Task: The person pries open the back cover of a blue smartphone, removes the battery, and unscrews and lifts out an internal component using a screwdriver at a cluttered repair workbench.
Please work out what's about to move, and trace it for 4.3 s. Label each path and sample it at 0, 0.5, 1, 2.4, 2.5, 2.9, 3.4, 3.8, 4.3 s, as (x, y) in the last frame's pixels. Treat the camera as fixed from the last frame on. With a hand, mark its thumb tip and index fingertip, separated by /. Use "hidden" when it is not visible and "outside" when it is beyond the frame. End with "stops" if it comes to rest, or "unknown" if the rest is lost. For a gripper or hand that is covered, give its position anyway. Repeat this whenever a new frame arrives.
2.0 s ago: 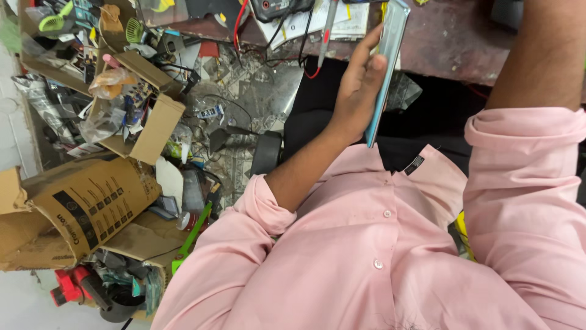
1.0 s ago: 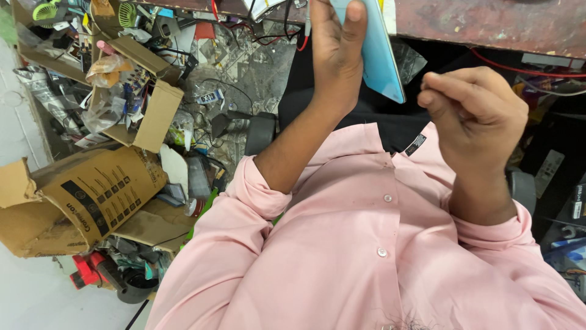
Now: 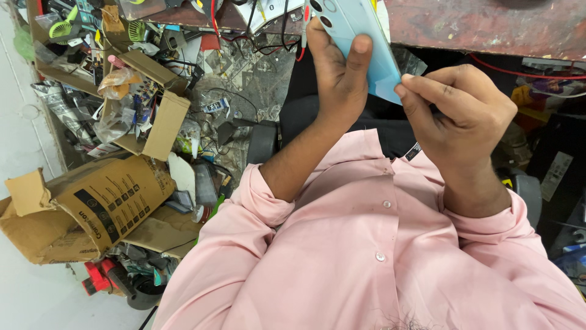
blue smartphone: (363, 39) (376, 46) (389, 37) (404, 14) (405, 14) (402, 16) (387, 26) (396, 28) (399, 28)
blue phone back cover: (363, 39) (376, 46) (389, 37) (404, 14) (405, 14) (402, 16) hidden hidden hidden
left hand: (360, 45)/(344, 21) (366, 45)/(353, 13) (405, 63)/(369, 23) (433, 75)/(348, 7) (433, 77)/outside (418, 56)/outside (412, 65)/(375, 1) (408, 65)/(407, 12) (409, 58)/(393, 3)
right hand: (396, 82)/(409, 74) (399, 85)/(410, 76) (432, 69)/(448, 65) (437, 64)/(448, 61) (438, 66)/(449, 61) (435, 67)/(448, 62) (440, 71)/(446, 70) (447, 63)/(439, 67) (453, 57)/(446, 58)

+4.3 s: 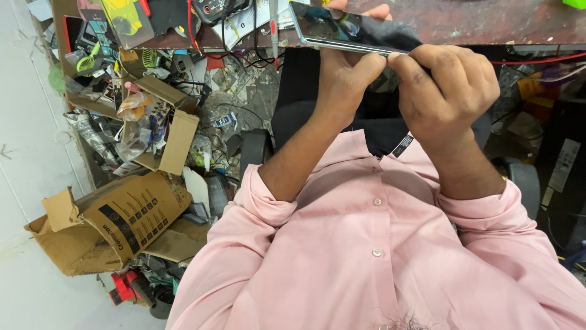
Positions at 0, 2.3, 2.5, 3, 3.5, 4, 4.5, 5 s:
blue smartphone: (359, 31) (357, 26) (362, 27) (357, 24) (356, 22) (364, 24) (361, 25) (356, 19)
left hand: (380, 58)/(357, 9) (375, 44)/(358, 3) (378, 45)/(364, 12) (378, 44)/(370, 13) (376, 45)/(376, 10) (383, 43)/(354, 0) (385, 45)/(358, 6) (385, 50)/(374, 6)
right hand: (404, 52)/(396, 54) (403, 30)/(416, 18) (407, 56)/(402, 46) (394, 56)/(390, 31) (391, 54)/(386, 31) (405, 41)/(394, 20) (400, 46)/(390, 25) (394, 58)/(385, 30)

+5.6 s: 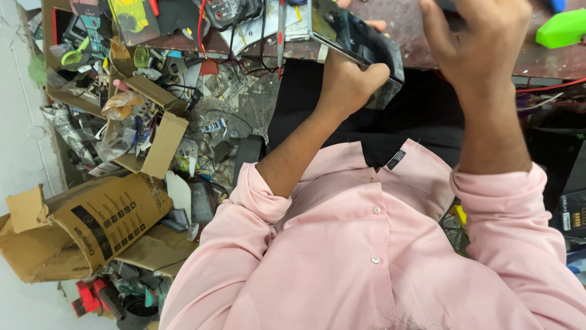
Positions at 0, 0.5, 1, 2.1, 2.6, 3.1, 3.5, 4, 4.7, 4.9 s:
blue smartphone: (357, 39) (358, 35) (358, 38) (369, 39) (390, 32) (395, 50) (401, 47) (393, 53) (375, 46) (369, 64)
blue phone back cover: hidden hidden hidden hidden (390, 32) (395, 50) (401, 47) (393, 53) (375, 46) (369, 64)
black and yellow plastic card: hidden hidden (442, 17) (441, 124) (496, 34) (488, 30) (493, 19) outside outside outside
left hand: (381, 67)/(379, 30) (380, 58)/outside (381, 57)/(373, 26) (389, 52)/(367, 27) (403, 47)/(376, 10) (408, 43)/(395, 21) (415, 52)/(395, 29) (407, 59)/(389, 37) (401, 68)/outside (393, 70)/(369, 21)

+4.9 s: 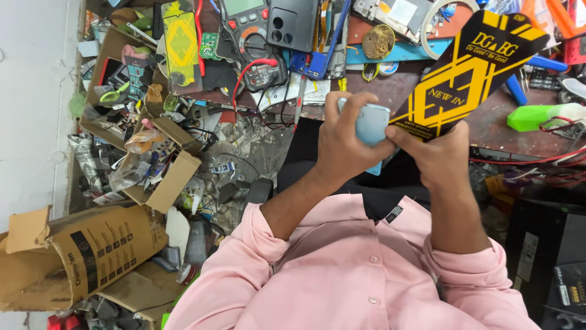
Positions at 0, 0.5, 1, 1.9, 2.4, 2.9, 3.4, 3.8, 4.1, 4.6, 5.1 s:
blue smartphone: (371, 128) (375, 140) (383, 145) (409, 139) (386, 137) (387, 146) (379, 146) (368, 128) (354, 116) (359, 114) (369, 112)
blue phone back cover: (371, 128) (375, 140) (383, 145) (409, 139) (386, 137) (387, 146) (379, 146) (368, 128) (354, 116) (359, 114) (369, 112)
black and yellow plastic card: (467, 77) (484, 99) (497, 110) (524, 122) (489, 100) (466, 100) (453, 102) (462, 112) (425, 116) (488, 131) (493, 123)
left hand: (391, 135)/(371, 97) (400, 136)/(375, 107) (407, 141)/(388, 108) (433, 142)/(426, 98) (410, 135)/(399, 96) (421, 139)/(403, 99) (390, 103)/(385, 101) (372, 87)/(370, 89) (342, 72)/(337, 72) (323, 78)/(326, 69) (309, 79)/(323, 73)
right hand: (390, 131)/(404, 116) (396, 131)/(421, 119) (410, 129)/(433, 124) (446, 122)/(463, 117) (417, 116)/(437, 112) (416, 115)/(434, 110) (404, 107)/(410, 105) (386, 131)/(398, 128) (379, 156)/(389, 152) (406, 143)/(421, 145) (410, 141)/(430, 128)

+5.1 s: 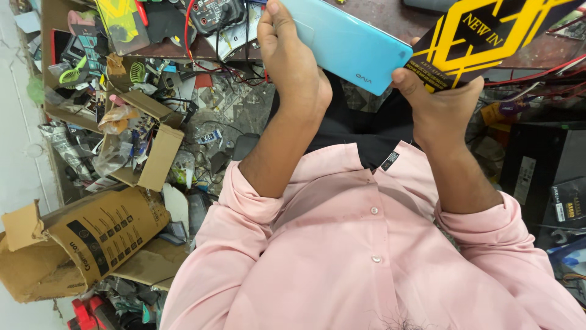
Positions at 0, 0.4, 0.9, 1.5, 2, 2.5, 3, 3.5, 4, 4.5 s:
blue smartphone: (346, 42) (373, 26) (376, 30) (347, 25) (349, 22) (340, 19) (328, 9) (387, 13) (385, 8) (382, 4)
blue phone back cover: (346, 42) (373, 26) (376, 30) (347, 25) (349, 22) (340, 19) (328, 9) (387, 16) (385, 12) (382, 11)
black and yellow plastic card: (490, 31) (497, 25) (524, 7) outside outside outside outside outside (526, 20) (487, 69)
left hand: (272, 10)/(288, 2) (330, 4)/outside (426, 49)/outside (408, 34)/outside (411, 40)/outside (402, 36)/outside (382, 20)/outside (418, 25)/outside (416, 21)/outside (417, 17)/outside
right hand: (396, 70)/(417, 51) (433, 35)/(458, 17) (439, 35)/(473, 16) (418, 23)/(440, 0) (415, 21)/(430, 4) (411, 29)/(423, 4) (406, 30)/(425, 5) (438, 14)/outside (423, 22)/(448, 5) (415, 20)/(425, 0)

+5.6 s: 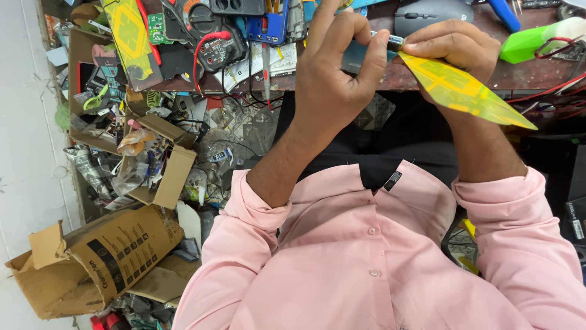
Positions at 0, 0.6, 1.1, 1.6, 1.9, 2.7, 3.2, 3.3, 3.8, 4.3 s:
blue smartphone: (370, 46) (366, 50) (365, 50) (366, 41) (368, 38) (368, 42) (361, 60) stops
blue phone back cover: (359, 59) (350, 61) (345, 64) (345, 62) (345, 62) (349, 76) (352, 95) (352, 97) (351, 101) (351, 104)
black and yellow plastic card: (462, 90) (459, 91) (452, 94) (452, 86) (449, 90) (436, 109) (499, 31) hidden hidden hidden
left hand: (382, 36)/(363, 37) (378, 47)/(361, 45) (377, 51)/(358, 55) (377, 52)/(361, 54) (372, 49)/(363, 50) (353, 81)/(359, 58) (349, 104)/(356, 78) (346, 108)/(354, 82) (348, 113)/(354, 84) (351, 113)/(355, 78)
right hand: (401, 57)/(410, 47) (391, 61)/(404, 56) (387, 65)/(397, 64) (385, 66)/(395, 59) (385, 67)/(394, 61) (382, 75)/(395, 62) (448, 8)/(455, 10) unknown

